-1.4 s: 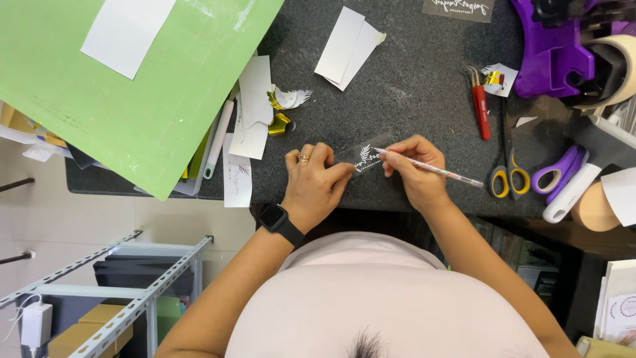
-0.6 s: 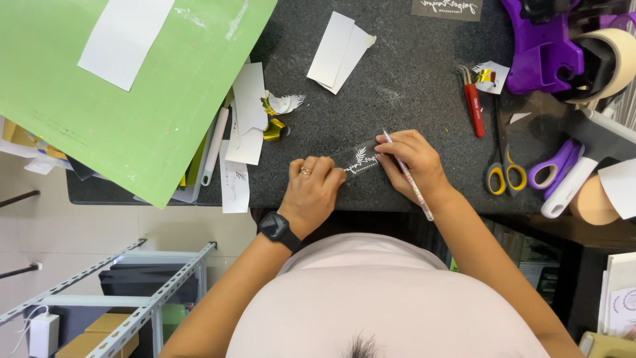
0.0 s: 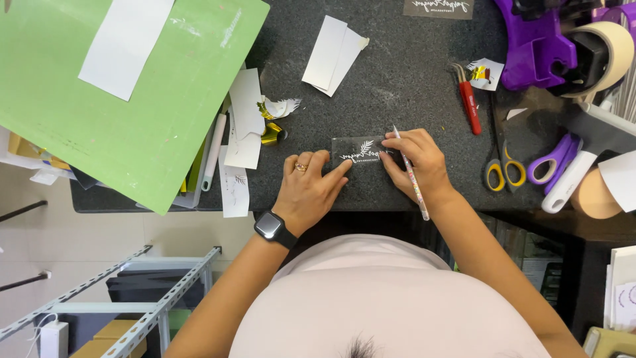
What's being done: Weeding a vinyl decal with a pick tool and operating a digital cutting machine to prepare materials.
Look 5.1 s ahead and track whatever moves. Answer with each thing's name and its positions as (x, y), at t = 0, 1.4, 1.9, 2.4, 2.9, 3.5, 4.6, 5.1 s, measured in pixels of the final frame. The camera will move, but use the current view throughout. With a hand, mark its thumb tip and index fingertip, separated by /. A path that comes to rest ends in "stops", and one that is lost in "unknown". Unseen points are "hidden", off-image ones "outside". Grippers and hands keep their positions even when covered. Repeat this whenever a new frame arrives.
left hand: (345, 177)/(348, 163) (321, 170)/(306, 178) (346, 163)/(344, 161) (347, 166)/(345, 168) (338, 169)/(339, 165) (345, 167)/(345, 167) (312, 155)/(305, 160) (312, 152)/(320, 146)
right hand: (382, 151)/(383, 144) (383, 151)/(385, 144) (382, 151)/(385, 144) (383, 151)/(383, 145) (382, 151)/(384, 146) (382, 151)/(384, 146) (384, 151)/(386, 147) (399, 146)/(389, 143)

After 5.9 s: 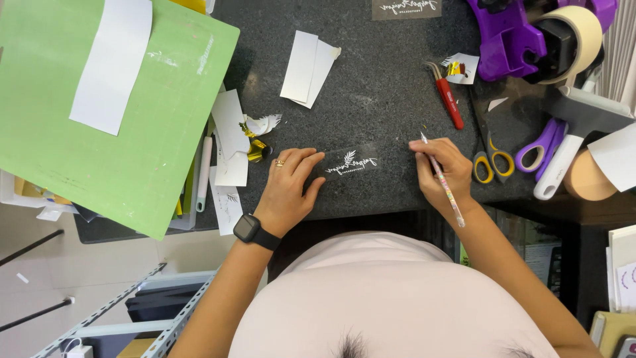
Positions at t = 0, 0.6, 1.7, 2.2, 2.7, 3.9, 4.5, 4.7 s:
clear decal with white lettering: (350, 161) (353, 158) (352, 159) (352, 158) (352, 158) (354, 150) (412, 34) (417, 28)
pen-style weeding pick: (443, 181) (405, 205) (387, 204) (388, 203) (389, 203) (452, 201) stops
left hand: (322, 178)/(324, 155) (330, 178)/(327, 164) (329, 178)/(327, 165) (329, 178)/(327, 165) (329, 178)/(327, 165) (327, 168)/(331, 144) (378, 46)/(387, 32) (384, 39)/(392, 23)
right hand: (418, 150)/(410, 149) (373, 180)/(372, 175) (353, 177)/(358, 183) (352, 177)/(358, 183) (354, 176)/(360, 182) (422, 168)/(424, 168) (429, 164)/(430, 164) (429, 164)/(431, 165)

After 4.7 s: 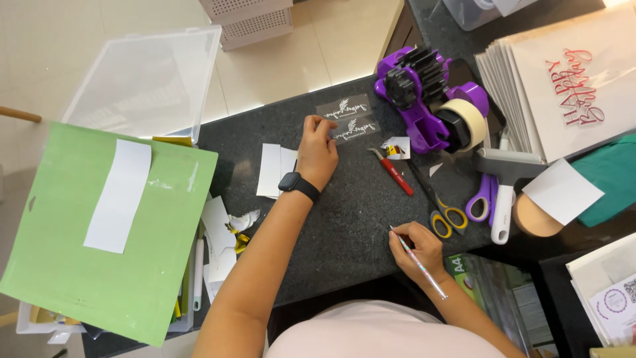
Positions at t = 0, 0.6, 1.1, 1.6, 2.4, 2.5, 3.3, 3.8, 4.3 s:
pen-style weeding pick: (418, 263) (427, 199) (393, 187) (402, 200) stops
left hand: (331, 139)/(334, 129) (330, 143)/(334, 135) (285, 188)/(265, 168) (308, 209)/(297, 203) outside outside outside outside outside
right hand: (391, 231)/(392, 232) (400, 204)/(405, 230) (396, 201)/(406, 198) (434, 236)/(452, 261) outside outside unknown

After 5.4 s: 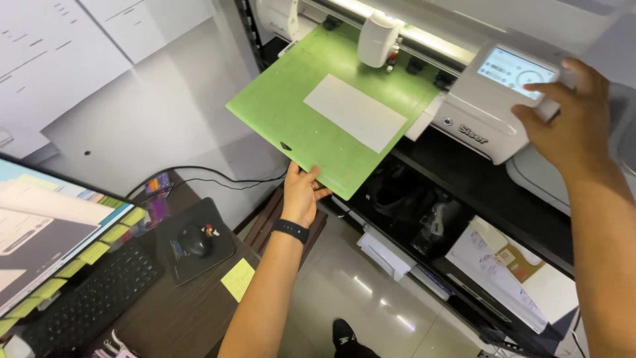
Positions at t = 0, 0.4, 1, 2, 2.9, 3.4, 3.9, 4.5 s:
green cutting mat with white sheet: (333, 109) (300, 138) outside outside hidden hidden hidden outside
left hand: (317, 166)/(302, 158) (273, 209)/(269, 198) outside outside unknown

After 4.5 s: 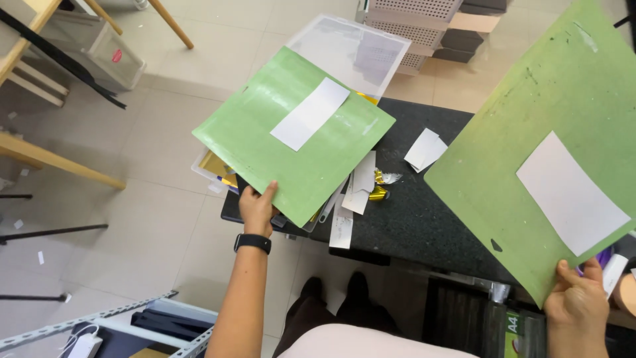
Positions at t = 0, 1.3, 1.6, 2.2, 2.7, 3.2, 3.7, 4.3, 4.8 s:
green cutting mat with white scuffs: (295, 133) (57, 145) (287, 169) (442, 261) (483, 294) (448, 226) (469, 231) (446, 217) (457, 211)
white-backed gold vinyl strip: (311, 113) (123, 115) (335, 154) hidden hidden (499, 234) (555, 231) outside (520, 251)
green cutting mat with white sheet: (552, 159) (325, 108) (315, 107) (295, 105) stops
left hand: (273, 181)/(264, 183) (79, 267)/(32, 275) (231, 243)/(215, 212) (400, 289)/(422, 233) (451, 292)/(469, 252) (394, 246)/(392, 223) (395, 245)/(399, 214) (386, 235)/(391, 212) (406, 242)/(409, 244)
right hand: (560, 265)/(583, 249) (345, 153)/(368, 139) (468, 166)/(473, 153) (484, 312)/(476, 238) (541, 301)/(540, 266) (487, 238)/(482, 233) (606, 241)/(588, 242) outside (467, 266)/(467, 264)

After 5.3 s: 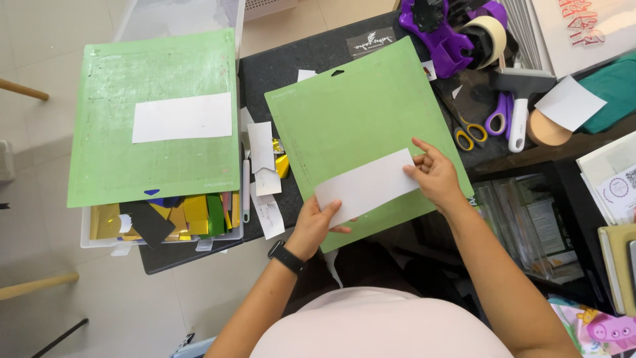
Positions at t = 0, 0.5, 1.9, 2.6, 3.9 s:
white-backed gold vinyl strip: (367, 186) (361, 149) (364, 146) (376, 147) (376, 147)
gray brayer roller with white handle: (522, 94) (522, 94) (522, 94) (521, 95) (320, 170)
left hand: (339, 199)/(338, 191) (328, 170)/(314, 160) (328, 177)/(318, 152) (338, 191)/(331, 174) (333, 227)/(332, 226)
right hand: (403, 167)/(419, 135) (401, 130)/(414, 119) (377, 161)/(395, 126) (513, 111)/(545, 88) (349, 171)/(324, 163)

